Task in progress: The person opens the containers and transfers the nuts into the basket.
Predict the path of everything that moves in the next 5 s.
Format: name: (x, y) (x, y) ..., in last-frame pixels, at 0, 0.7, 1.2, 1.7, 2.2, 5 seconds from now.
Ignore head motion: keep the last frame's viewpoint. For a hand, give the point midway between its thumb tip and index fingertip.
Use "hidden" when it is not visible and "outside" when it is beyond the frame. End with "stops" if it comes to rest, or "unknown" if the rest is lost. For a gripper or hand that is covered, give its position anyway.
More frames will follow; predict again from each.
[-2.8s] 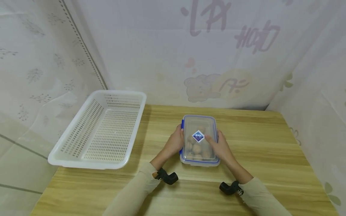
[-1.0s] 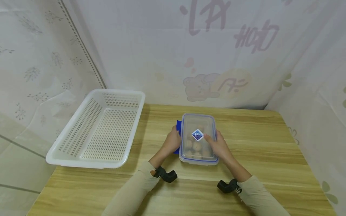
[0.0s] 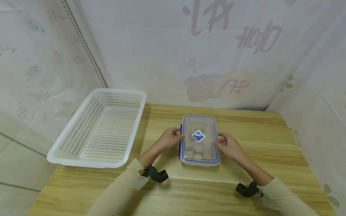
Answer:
clear plastic lid with blue trim: (200, 138) (200, 138) (203, 134) (215, 113) (218, 111) (251, 149)
left hand: (179, 132) (181, 135) (183, 127) (185, 110) (195, 109) unknown
right hand: (211, 138) (210, 141) (214, 134) (224, 121) (233, 112) (265, 141)

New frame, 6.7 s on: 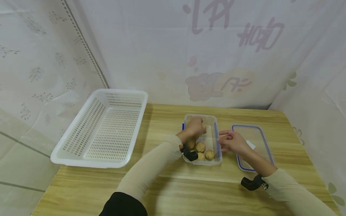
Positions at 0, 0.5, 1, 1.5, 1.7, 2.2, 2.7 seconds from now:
walnut: hidden (204, 127) (205, 127) (205, 124) (205, 122) (196, 109) (176, 99)
left hand: (200, 127) (200, 128) (201, 130) (202, 127) (203, 122) (195, 110) (175, 101)

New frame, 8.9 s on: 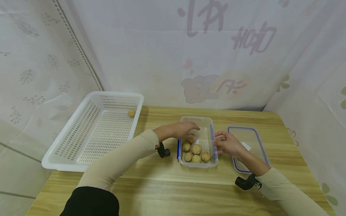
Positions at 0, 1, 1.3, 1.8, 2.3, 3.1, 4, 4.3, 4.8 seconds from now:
walnut: (192, 138) (193, 139) (194, 138) (196, 132) (195, 120) (176, 103) (146, 94) (138, 94) (127, 97)
left hand: (194, 134) (191, 140) (192, 139) (194, 132) (194, 121) (174, 102) (142, 93) (133, 93) (122, 97)

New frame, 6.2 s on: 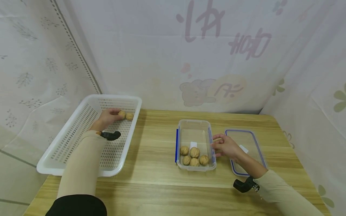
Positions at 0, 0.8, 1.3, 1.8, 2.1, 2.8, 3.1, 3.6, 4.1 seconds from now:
left hand: (116, 114) (113, 110) (111, 105) (122, 104) (130, 105) (151, 110) (163, 114) (181, 122) (192, 132)

